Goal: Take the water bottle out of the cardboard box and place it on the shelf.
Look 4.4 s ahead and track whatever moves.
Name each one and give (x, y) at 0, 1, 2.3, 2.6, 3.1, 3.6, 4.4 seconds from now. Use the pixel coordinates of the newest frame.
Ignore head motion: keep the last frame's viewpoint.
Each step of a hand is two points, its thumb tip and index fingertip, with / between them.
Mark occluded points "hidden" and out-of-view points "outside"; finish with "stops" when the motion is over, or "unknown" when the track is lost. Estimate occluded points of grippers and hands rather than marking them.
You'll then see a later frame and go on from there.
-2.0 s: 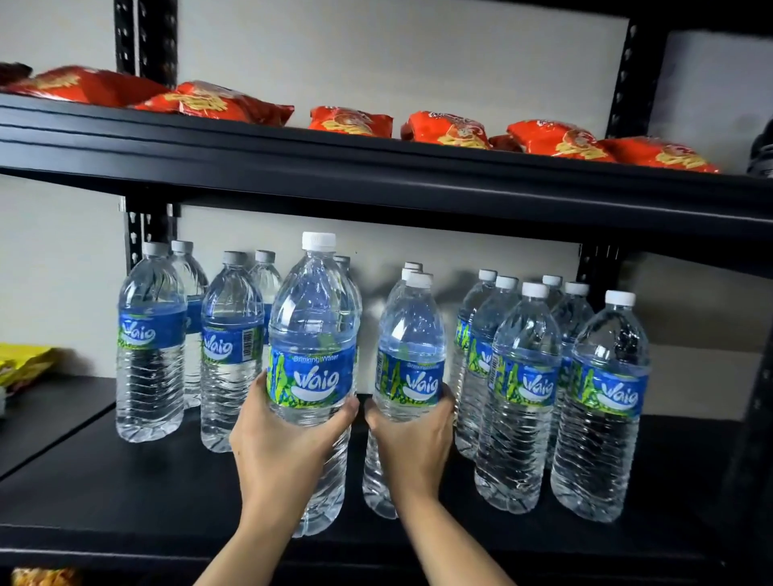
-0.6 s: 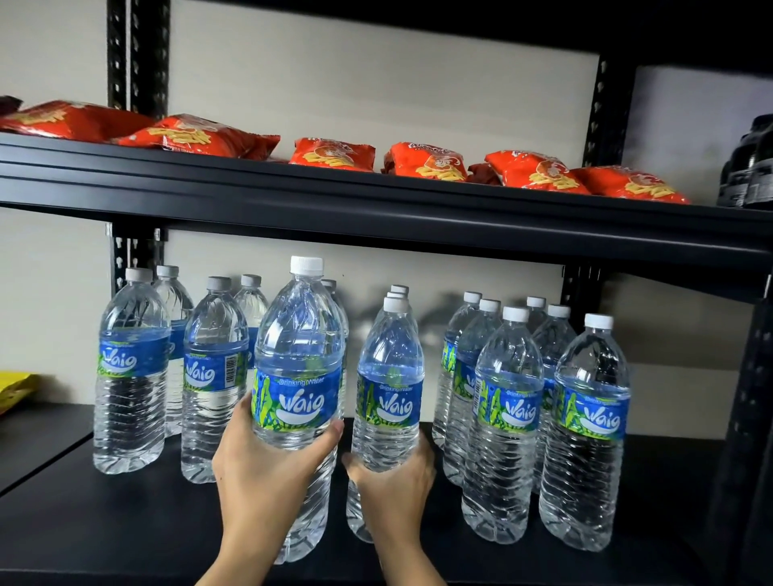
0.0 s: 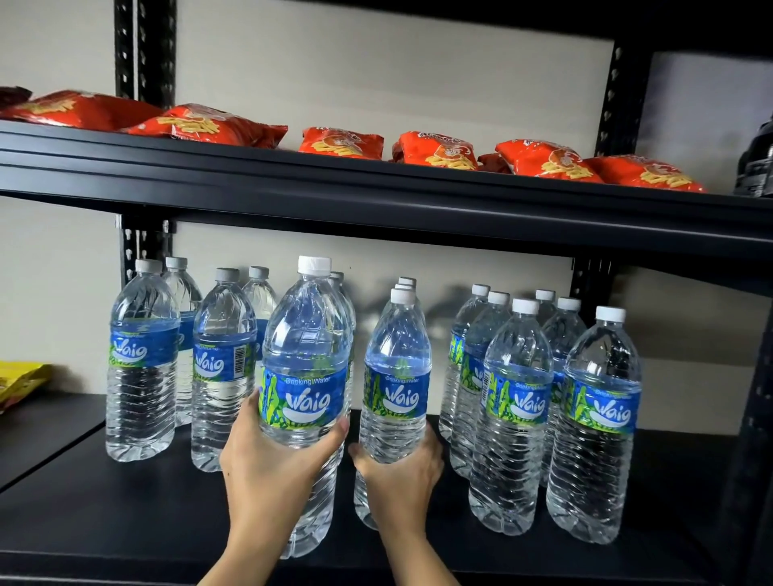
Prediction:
clear water bottle with blue-green label: (306, 406) (320, 399) (312, 398) (311, 398) (314, 398) (314, 401) hidden
left hand: (350, 421)/(289, 396) (358, 417)/(308, 389) (337, 487)/(305, 458) (338, 481)/(302, 455) (348, 484)/(291, 435) (310, 539)/(299, 534) outside
right hand: (350, 444)/(420, 418) (371, 525)/(409, 464) (372, 524)/(398, 473) (371, 524)/(397, 475) (371, 529)/(394, 486) (426, 553)/(426, 525) outside

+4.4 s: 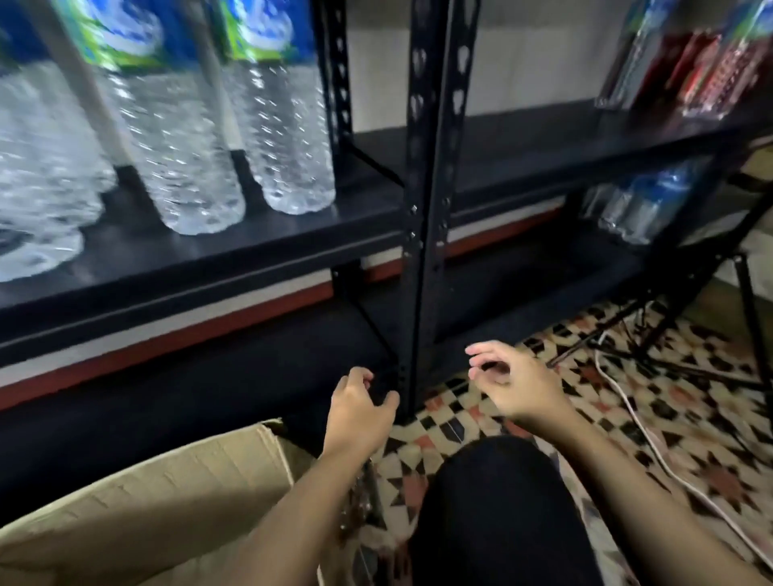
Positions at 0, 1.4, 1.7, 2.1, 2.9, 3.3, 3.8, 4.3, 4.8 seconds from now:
clear water bottle with blue-green label: hidden (436, 488) (460, 508) (474, 507) (480, 502) (472, 508) (471, 505) (455, 442) (475, 276)
clear water bottle with blue-green label: hidden outside outside outside (534, 562) (533, 561) (530, 548) (537, 500) (609, 344)
left hand: (396, 389)/(375, 374) (493, 524)/(444, 528) (508, 568)/(454, 542) (513, 569)/(458, 529) (496, 530)/(455, 479) (486, 533)/(451, 473) (498, 531)/(455, 493) (467, 470)/(441, 429) (499, 324)/(462, 259)
right hand: (473, 379)/(466, 360) (555, 554)/(579, 543) outside outside (502, 574)/outside (496, 562)/outside (494, 544)/(545, 572) (505, 497)/(550, 520) (540, 355)/(600, 355)

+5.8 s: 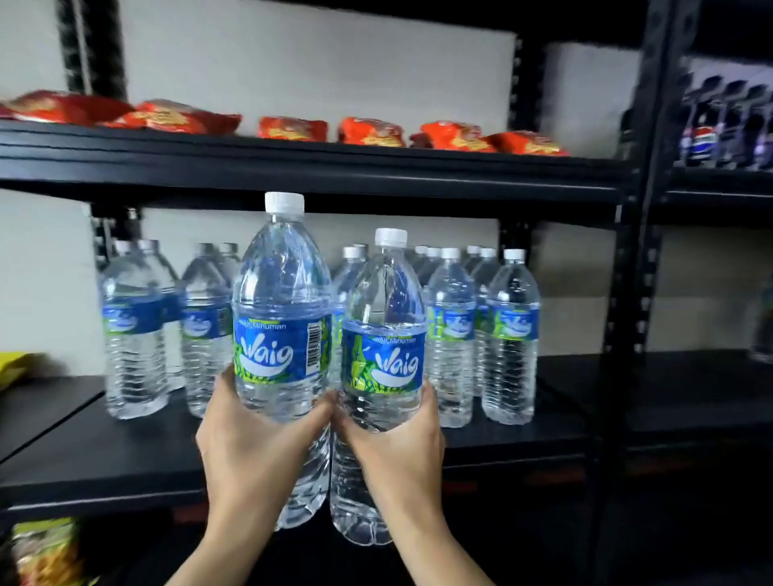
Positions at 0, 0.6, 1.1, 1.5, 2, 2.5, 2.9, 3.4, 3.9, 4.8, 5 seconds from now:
clear water bottle with blue-green label: (283, 362) (77, 362) (64, 344) (83, 349) (99, 337) (82, 339) (73, 343) (72, 353) (82, 358) (88, 351) (94, 350)
clear water bottle with blue-green label: (379, 384) (181, 364) (199, 341) (196, 349) (193, 350) (194, 350) (192, 348) (193, 348) (199, 350) stops
left hand: (328, 392)/(256, 363) (134, 376)/(51, 356) (114, 360)/(40, 346) (136, 367)/(58, 349) (152, 353)/(72, 332) (136, 354)/(61, 333) (127, 355)/(54, 341) (119, 368)/(40, 349) (121, 376)/(48, 357) (134, 413)/(77, 401) (140, 413)/(89, 408)
right hand: (312, 406)/(387, 376) (115, 384)/(207, 341) (159, 356)/(219, 340) (143, 384)/(222, 347) (146, 408)/(209, 362) (150, 430)/(205, 375) (142, 425)/(208, 380) (152, 434)/(204, 395) (166, 445)/(238, 405) (162, 450)/(223, 412) (163, 441)/(221, 414)

